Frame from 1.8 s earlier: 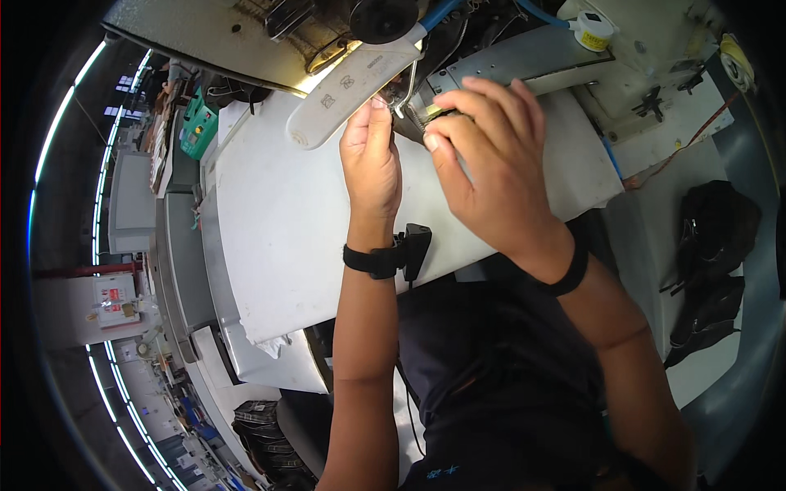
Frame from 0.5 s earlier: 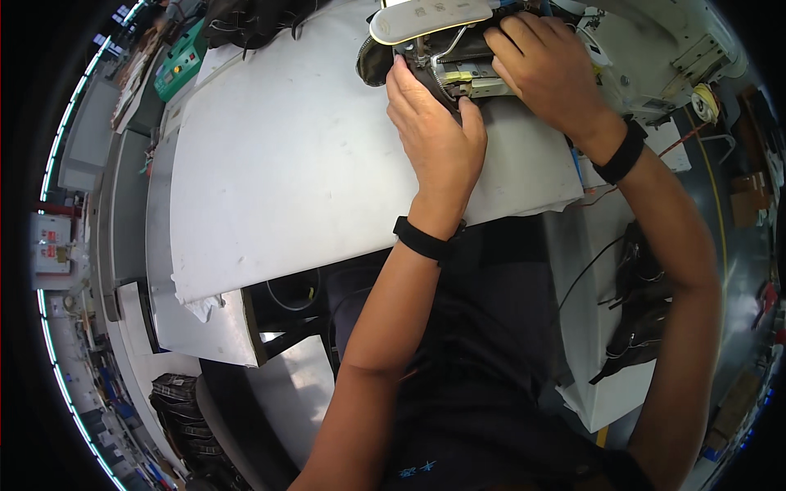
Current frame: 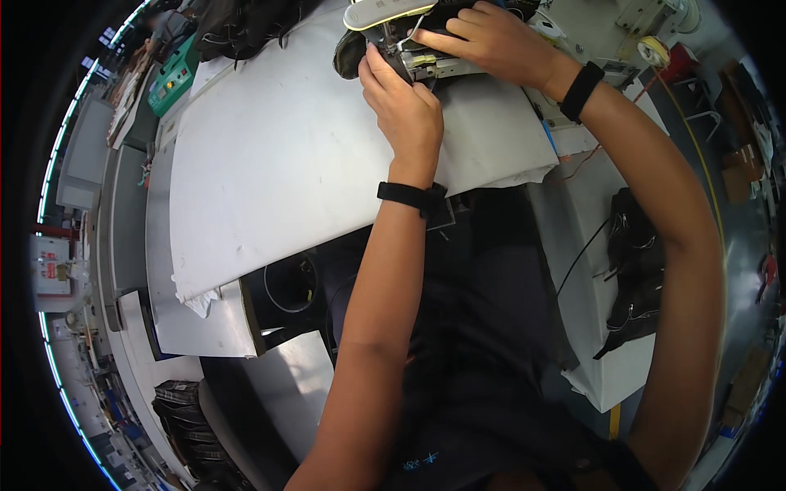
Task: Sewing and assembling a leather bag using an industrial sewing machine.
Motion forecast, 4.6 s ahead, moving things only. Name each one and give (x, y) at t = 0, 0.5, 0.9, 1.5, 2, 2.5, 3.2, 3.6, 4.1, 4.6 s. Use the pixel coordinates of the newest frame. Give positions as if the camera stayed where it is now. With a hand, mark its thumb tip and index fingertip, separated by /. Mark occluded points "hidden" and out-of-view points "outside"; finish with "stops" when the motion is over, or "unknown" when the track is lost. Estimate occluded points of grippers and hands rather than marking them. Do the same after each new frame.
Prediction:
dark olive zippered bag with plaid lining: (395, 39) (402, 46) (403, 55) (406, 59) (400, 61) (404, 59) (402, 65) (395, 64) (391, 71) (399, 63)
left hand: (411, 88)/(369, 51) (398, 84)/(379, 49) (390, 63)/(380, 60) (396, 68)/(385, 59) (398, 70)/(389, 62) (397, 72)/(391, 62) (390, 68)/(388, 59) (394, 68)/(385, 58) (377, 102)/(358, 73) (367, 88)/(357, 61)
right hand: (454, 52)/(422, 34) (443, 66)/(429, 55) (444, 70)/(426, 55) (439, 64)/(427, 53) (439, 65)/(427, 54) (437, 61)/(426, 52) (439, 56)/(426, 47) (414, 39)/(432, 44) (429, 116)/(434, 87) (408, 100)/(416, 95)

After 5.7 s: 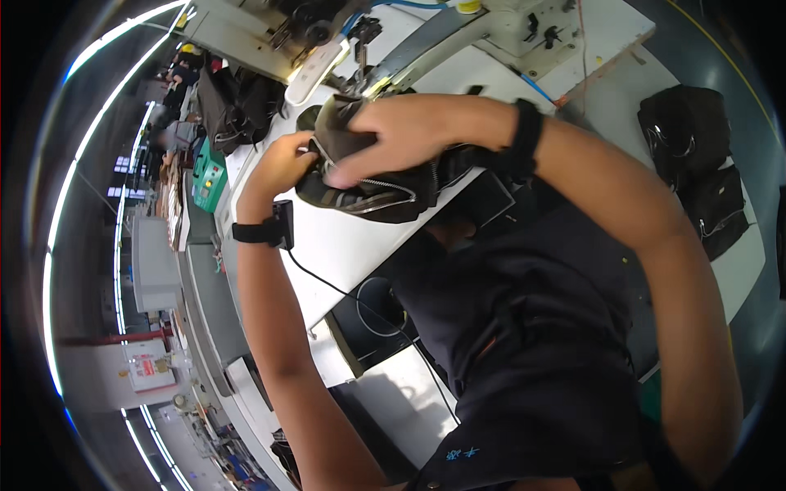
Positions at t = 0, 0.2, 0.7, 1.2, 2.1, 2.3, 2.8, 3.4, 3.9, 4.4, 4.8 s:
left hand: (313, 154)/(323, 136) (310, 144)/(313, 122) (368, 152)/(358, 125) (400, 163)/(368, 152) (433, 181)/(395, 155) (431, 179)/(400, 156) (420, 184)/(407, 175) (426, 181)/(409, 167) (427, 182)/(411, 163) (469, 196)/(421, 157) (475, 206)/(432, 160)
right hand: (337, 158)/(387, 156) (409, 213)/(436, 192) (415, 204)/(418, 193) (445, 179)/(443, 175) (435, 119)/(434, 93) (429, 164)/(424, 154) (430, 169)/(425, 154) (430, 170)/(425, 159) (431, 168)/(427, 159) (440, 153)/(434, 154) (431, 150)/(427, 157)

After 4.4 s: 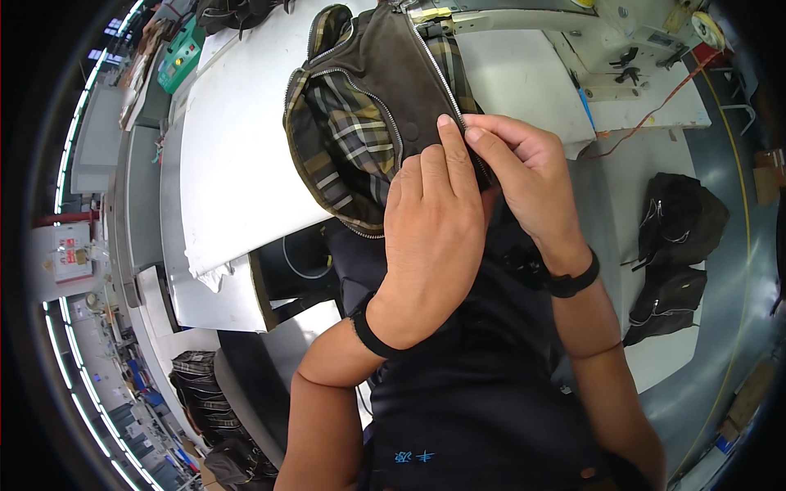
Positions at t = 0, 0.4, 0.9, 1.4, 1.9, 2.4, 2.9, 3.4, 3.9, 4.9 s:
dark olive zippered bag with plaid lining: (383, 117) (387, 112) (403, 138) (397, 141) (402, 140) (405, 143) (400, 140) (393, 137) (395, 106) (389, 98)
left hand: (476, 189)/(448, 121) (481, 205)/(460, 131) (440, 87)/(449, 70) (446, 98)/(443, 90) (449, 95)/(445, 89) (459, 92)/(462, 76) (448, 101)/(451, 92) (439, 99)/(443, 95) (378, 127)/(386, 69) (384, 123)/(354, 111)
right hand: (472, 127)/(458, 123) (460, 117)/(447, 121) (459, 120)/(455, 120) (454, 127)/(456, 121) (452, 129)/(452, 125) (458, 127)/(458, 124) (457, 121)/(459, 120) (446, 119)/(447, 122) (438, 124)/(435, 141) (438, 136)/(446, 144)

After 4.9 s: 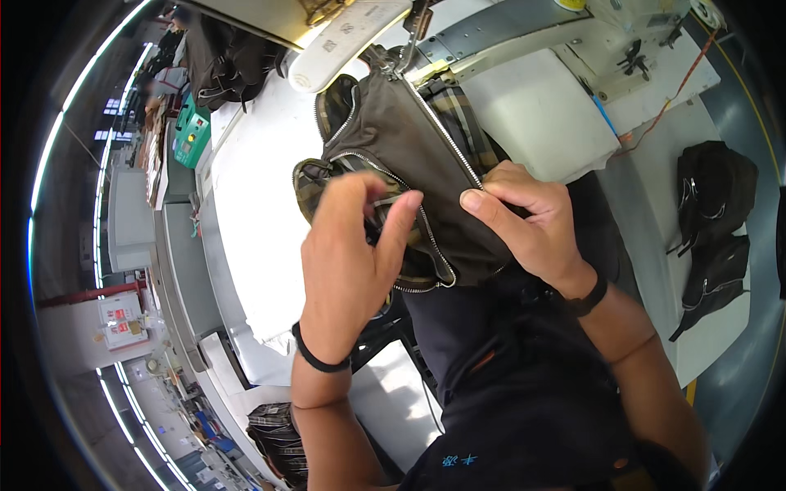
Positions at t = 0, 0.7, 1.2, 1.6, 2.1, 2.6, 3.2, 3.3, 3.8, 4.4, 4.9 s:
dark olive zippered bag with plaid lining: (411, 172) (402, 179) (414, 183) (408, 177) (399, 172) (390, 157) (382, 143) (381, 144) (382, 142) (395, 148) (421, 174)
left hand: (414, 198)/(382, 190) (448, 231)/(434, 254) (404, 269)/(403, 299) (414, 271)/(404, 302) (403, 250)/(396, 280) (374, 203)/(373, 229) (353, 162)/(355, 199) (354, 164)/(354, 199) (355, 165)/(360, 197) (346, 160)/(354, 187) (427, 171)/(434, 151)
right hand: (468, 202)/(478, 204) (467, 198)/(474, 197) (466, 198)/(474, 210) (475, 206)/(484, 218) (461, 178)/(470, 193) (433, 129)/(436, 147) (411, 98)/(406, 112) (413, 103)/(409, 118) (425, 124)/(437, 148) (461, 188)/(467, 180) (461, 223)/(484, 193)

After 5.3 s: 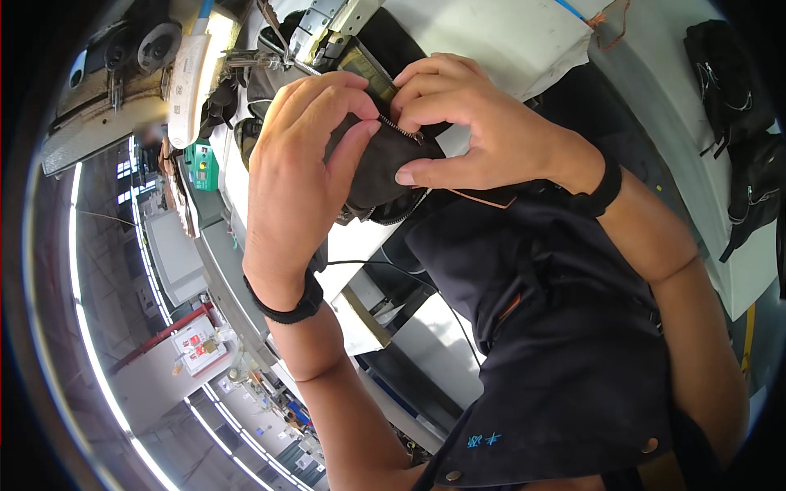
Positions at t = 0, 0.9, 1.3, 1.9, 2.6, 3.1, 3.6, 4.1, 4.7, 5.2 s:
dark olive zippered bag with plaid lining: (359, 141) (334, 126) (324, 135) (318, 134) (304, 127) (301, 118) (288, 109) (294, 98) (301, 94) (308, 93)
left hand: (364, 126)/(362, 107) (345, 167)/(306, 147) (321, 180)/(303, 153) (319, 191)/(311, 163) (299, 150)/(294, 128) (283, 132)/(285, 113) (342, 130)/(296, 90) (353, 115)/(310, 79) (345, 109)/(297, 75) (347, 101)/(305, 80)
right hand: (410, 176)/(414, 136) (406, 148)/(420, 142) (399, 159)/(416, 151) (400, 163)/(414, 159) (361, 114)/(377, 113) (333, 88)/(348, 93) (323, 72)/(339, 97) (374, 76)/(353, 71) (363, 76)/(346, 67) (367, 72)/(355, 61)

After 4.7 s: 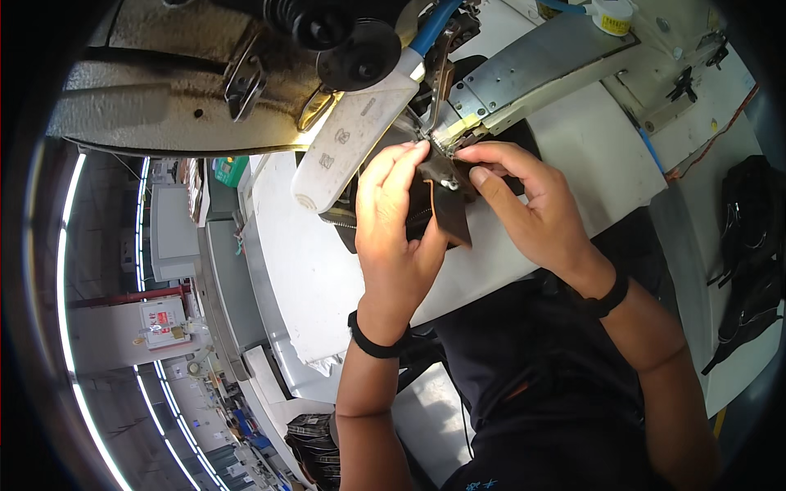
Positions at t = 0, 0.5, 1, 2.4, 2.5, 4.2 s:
dark olive zippered bag with plaid lining: (411, 166) (419, 168) (410, 168) (437, 166) (436, 166) (481, 171)
left hand: (448, 198)/(422, 149) (454, 191)/(429, 158) (437, 190)/(420, 156) (437, 175)/(431, 157) (436, 176)/(430, 156) (446, 141)/(439, 166)
right hand: (481, 175)/(464, 156) (486, 173)/(476, 154) (490, 168)/(478, 150) (503, 172)/(511, 148) (504, 170)/(512, 145) (449, 110)/(446, 111)

